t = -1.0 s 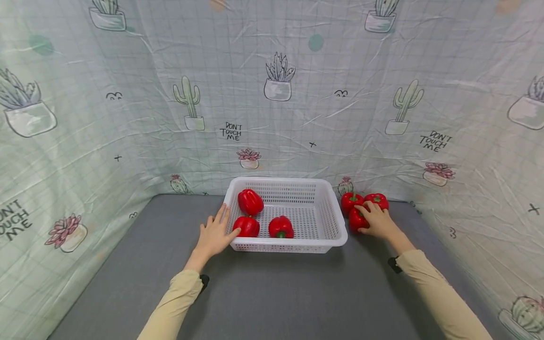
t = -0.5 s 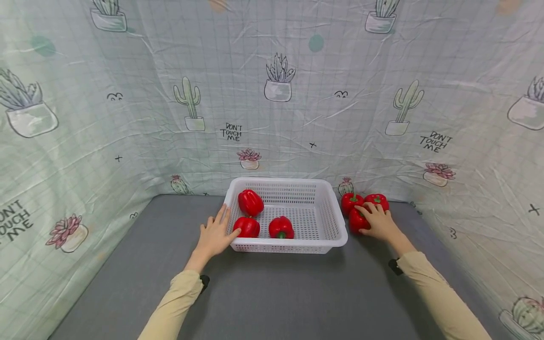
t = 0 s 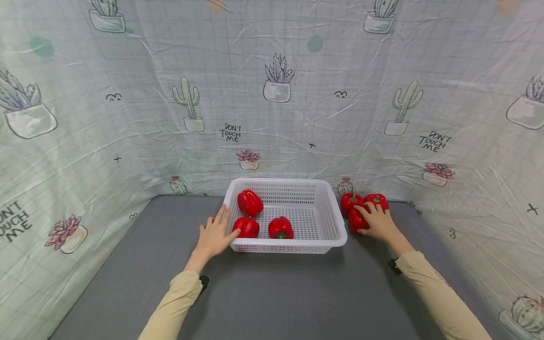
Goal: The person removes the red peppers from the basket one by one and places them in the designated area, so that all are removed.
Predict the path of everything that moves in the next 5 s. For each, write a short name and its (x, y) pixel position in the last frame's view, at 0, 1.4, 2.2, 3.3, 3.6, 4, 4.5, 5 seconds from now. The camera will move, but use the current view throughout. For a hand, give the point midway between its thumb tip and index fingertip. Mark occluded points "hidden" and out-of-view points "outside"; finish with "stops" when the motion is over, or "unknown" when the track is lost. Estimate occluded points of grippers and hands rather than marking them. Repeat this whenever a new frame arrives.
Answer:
red bell pepper: (280, 229) (280, 229) (280, 229) (280, 229) (280, 229) (281, 231) (283, 225) (292, 216)
right hand: (356, 219) (338, 204) (289, 198) (276, 233) (277, 232) (278, 231) (280, 225) (289, 217)

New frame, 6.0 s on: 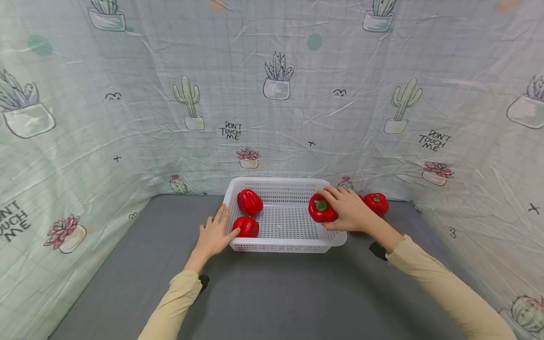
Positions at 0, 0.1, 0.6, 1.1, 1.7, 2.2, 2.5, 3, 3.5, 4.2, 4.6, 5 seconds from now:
red bell pepper: (322, 208) (326, 208) (343, 212) (361, 212) (381, 214) (389, 213) (390, 213) (387, 214) (386, 218) (385, 224) stops
right hand: (319, 210) (322, 211) (340, 212) (358, 210) (377, 213) (388, 212) (390, 211) (389, 213) (386, 219) (387, 226) stops

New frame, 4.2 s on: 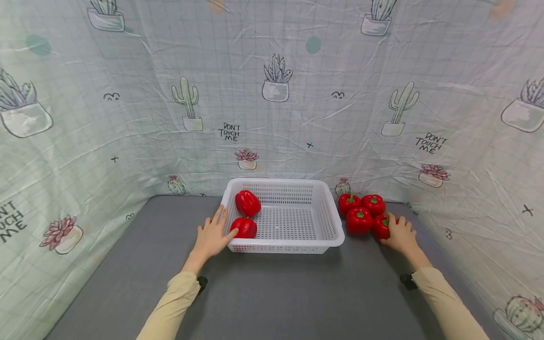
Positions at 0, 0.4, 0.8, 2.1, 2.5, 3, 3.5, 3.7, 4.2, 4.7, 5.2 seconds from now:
right hand: (384, 227) (383, 227) (382, 226) (347, 203) (319, 197) (290, 193) (272, 192) (266, 194) (254, 201) (249, 206) (250, 208)

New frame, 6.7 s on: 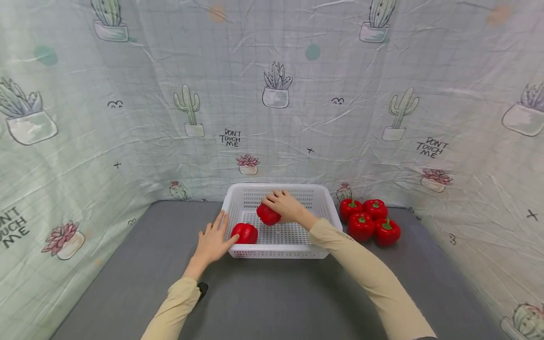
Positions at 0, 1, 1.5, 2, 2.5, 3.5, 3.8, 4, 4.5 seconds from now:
red bell pepper: (269, 212) (280, 217) (296, 223) (316, 229) (340, 236) (366, 240) (365, 239) (363, 239) (361, 242)
right hand: (267, 213) (276, 223) (294, 228) (316, 234) (345, 242) (372, 243) (372, 242) (371, 242) (368, 244)

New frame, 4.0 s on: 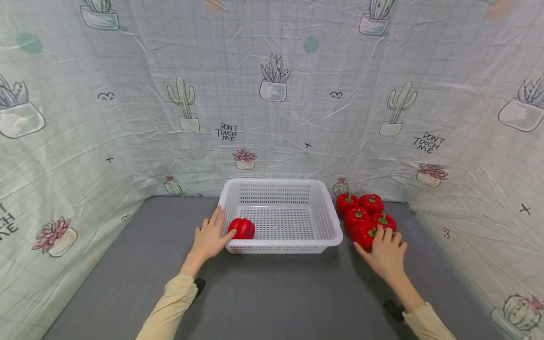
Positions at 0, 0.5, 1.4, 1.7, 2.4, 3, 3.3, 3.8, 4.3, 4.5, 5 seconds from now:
right hand: (368, 238) (365, 240) (363, 240) (364, 241) (363, 241) (360, 233) (351, 227) (324, 220) (292, 222) (280, 223) (258, 222)

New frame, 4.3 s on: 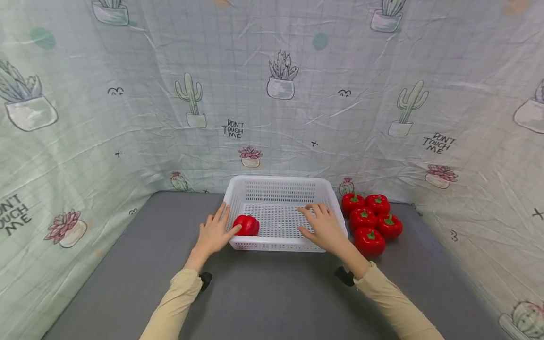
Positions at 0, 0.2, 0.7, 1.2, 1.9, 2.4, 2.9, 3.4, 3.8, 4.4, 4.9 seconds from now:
red bell pepper: (246, 226) (246, 226) (246, 226) (246, 226) (246, 226) (244, 225) (247, 223) (250, 221) (258, 218) (271, 215) (285, 214)
right hand: (297, 220) (284, 221) (263, 220) (249, 218) (241, 223) (242, 226) (245, 225) (247, 224) (252, 220) (265, 218) (280, 219)

